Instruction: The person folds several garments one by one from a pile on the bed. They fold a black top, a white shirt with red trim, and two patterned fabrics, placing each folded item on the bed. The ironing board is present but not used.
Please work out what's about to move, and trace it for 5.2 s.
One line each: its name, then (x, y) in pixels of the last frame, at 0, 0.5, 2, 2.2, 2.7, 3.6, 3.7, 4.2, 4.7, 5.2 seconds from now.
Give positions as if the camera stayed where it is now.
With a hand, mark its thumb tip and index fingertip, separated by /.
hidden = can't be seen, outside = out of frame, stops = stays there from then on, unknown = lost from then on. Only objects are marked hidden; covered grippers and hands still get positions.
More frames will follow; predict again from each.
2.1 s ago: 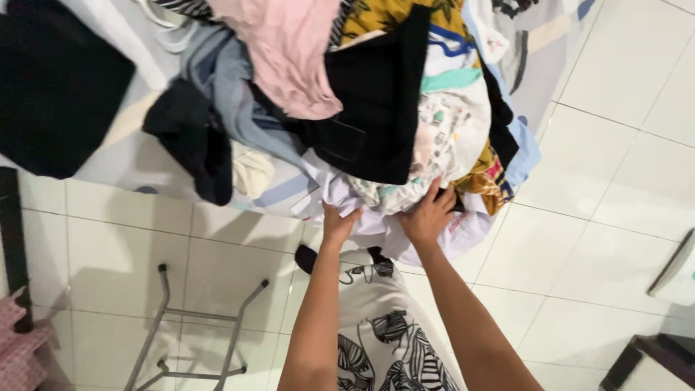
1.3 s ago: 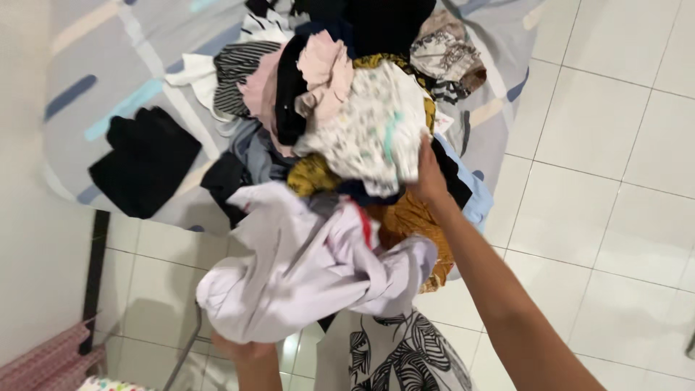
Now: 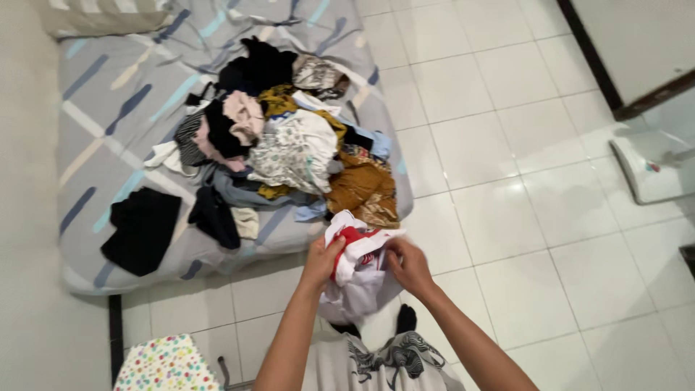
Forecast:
white shirt with red trim: (358, 266) (403, 262) (440, 232) (439, 245) (468, 261) (412, 214) (401, 218) (437, 260) (413, 273) (365, 252)
left hand: (344, 238)/(349, 234) (382, 263)/(362, 224) (457, 259)/(460, 275) (487, 283)/(488, 283) (452, 261)/(454, 268) (284, 247)/(286, 241) (316, 233)/(321, 231) (516, 295)/(501, 295) (337, 234)/(352, 229) (325, 292)/(334, 284)
right hand: (387, 254)/(386, 245) (430, 203)/(422, 204) (420, 204)/(409, 210) (415, 204)/(404, 210) (429, 217)/(416, 222) (543, 153)/(557, 132) (500, 166)/(505, 157) (410, 251)/(398, 253) (429, 271)/(421, 275) (435, 183)/(433, 166)

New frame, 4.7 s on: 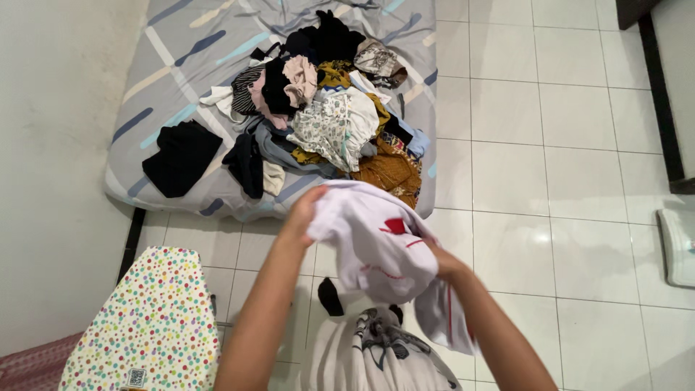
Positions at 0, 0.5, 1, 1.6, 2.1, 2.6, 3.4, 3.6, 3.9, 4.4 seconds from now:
white shirt with red trim: (386, 248) (346, 211) (79, 374) (195, 332) (199, 333) (205, 344) (222, 336) (217, 334) (186, 366) (196, 362)
left hand: (325, 185)/(342, 187) (297, 233)/(309, 230) outside outside (146, 351)/(142, 338) (122, 365)/(116, 358) (162, 389)/outside outside outside outside
right hand: (404, 253)/(396, 256) (433, 169)/(436, 152) (225, 266)/(193, 246) (245, 264)/(235, 255) (264, 221)/(246, 203) (268, 226)/(263, 215) (280, 270)/(287, 257) (274, 252)/(279, 250) (255, 251)/(254, 247) (232, 247)/(224, 249)

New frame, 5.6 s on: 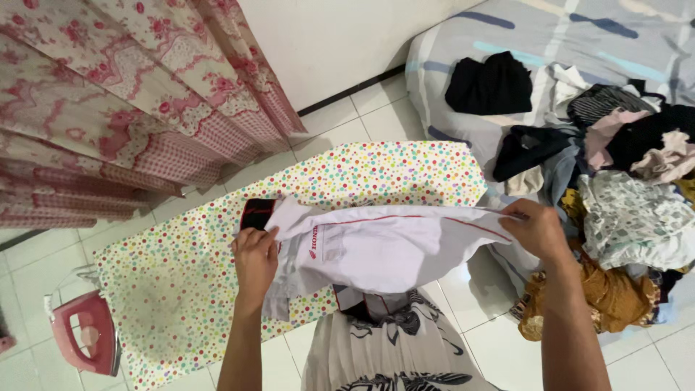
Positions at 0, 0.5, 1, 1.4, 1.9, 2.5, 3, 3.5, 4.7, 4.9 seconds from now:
white shirt with red trim: (375, 248) (413, 269) (527, 349) (566, 373) (489, 308) (392, 286) (404, 263) (405, 268) (348, 261) (347, 262)
left hand: (275, 241)/(274, 229) (310, 259)/(306, 247) (444, 312)/(452, 305) (465, 331)/(467, 319) (333, 250)/(344, 230) (284, 286)/(301, 256) (336, 282)/(331, 258) (337, 298)/(341, 277) (270, 347)/(265, 340) (260, 282)/(259, 274)
right hand: (503, 222)/(507, 212) (635, 287)/(632, 284) outside outside outside (555, 268)/(549, 253) (486, 227)/(490, 219) (485, 230)/(483, 218) (495, 238)/(493, 233) (487, 220)/(486, 214)

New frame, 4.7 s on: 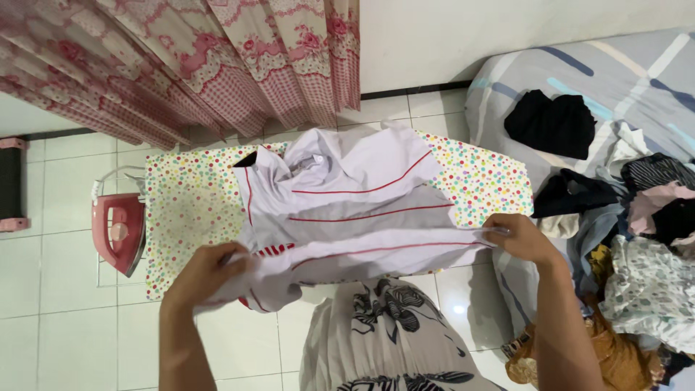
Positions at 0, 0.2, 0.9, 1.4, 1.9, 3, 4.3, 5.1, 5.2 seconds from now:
white shirt with red trim: (342, 212) (340, 217) (350, 204) (339, 206) (340, 207) (337, 205) (332, 191) (389, 147) (400, 192)
left hand: (247, 264)/(244, 257) (254, 210)/(256, 203) (240, 203)/(240, 202) (222, 225)/(223, 218) (219, 230)/(220, 222) (219, 226)/(220, 219) (201, 219)/(202, 209) (209, 217)/(200, 204) (195, 233)/(192, 218)
right hand: (486, 236)/(486, 231) (483, 219)/(484, 214) (469, 211)/(469, 206) (442, 193)/(441, 187) (445, 195)/(448, 190) (440, 187)/(434, 178) (500, 170)/(502, 155) (685, 61)/outside (684, 80)/outside

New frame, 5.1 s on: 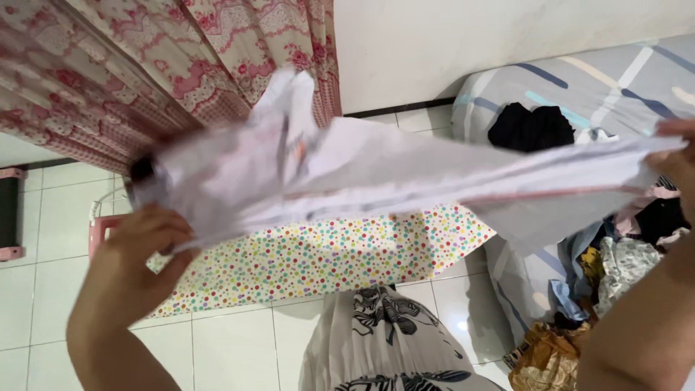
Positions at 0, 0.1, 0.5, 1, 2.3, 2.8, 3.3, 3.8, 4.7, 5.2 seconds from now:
white shirt with red trim: (364, 179) (375, 221) (368, 191) (352, 161) (365, 224) (366, 224) (361, 225) (365, 227) (360, 232) (359, 230)
left hand: (192, 252)/(184, 240) (178, 269)/(174, 254) (172, 168)/(180, 149) (249, 267)/(257, 264) (318, 239)/(313, 243) (308, 245)/(317, 250) (264, 278)/(256, 267) (255, 301)/(250, 300) (306, 322)/(305, 326) (309, 329)/(309, 326)
right hand: (621, 95)/(631, 71) (623, 111)/(631, 85) (610, 94)/(625, 73) (525, 201)/(518, 195) (368, 252)/(363, 236) (363, 245)/(337, 225) (438, 239)/(436, 226) (480, 262)/(480, 261) stops

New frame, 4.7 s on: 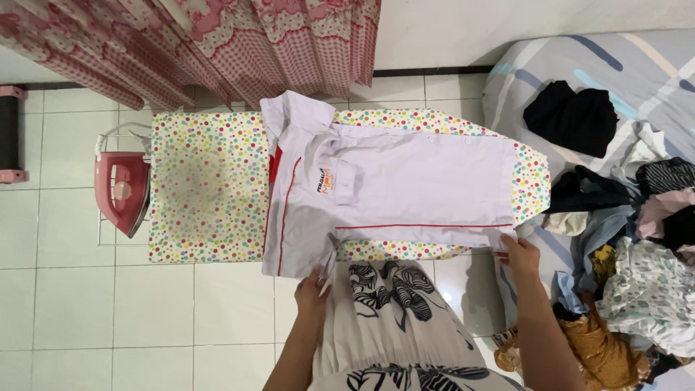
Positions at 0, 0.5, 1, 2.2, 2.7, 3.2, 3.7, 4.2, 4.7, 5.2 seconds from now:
white shirt with red trim: (380, 187) (379, 184) (379, 180) (379, 182) (377, 196) (357, 89) (372, 182) (384, 202) (331, 78) (369, 181)
left hand: (316, 269)/(314, 273) (318, 276)/(319, 274) (320, 270)/(319, 273) (320, 269)/(320, 270) (226, 195)/(231, 198) (174, 224)/(152, 216) (291, 266)/(294, 265) (246, 255)/(251, 232) (162, 195)/(161, 168) (288, 260)/(297, 273)
right hand: (502, 233)/(502, 236) (501, 233)/(502, 235) (501, 234)/(501, 238) (504, 233)/(502, 235) (590, 138)/(576, 127) (592, 126)/(590, 96) (496, 216)/(494, 214) (578, 180)/(563, 153) (604, 119)/(598, 79) (499, 215)/(521, 194)

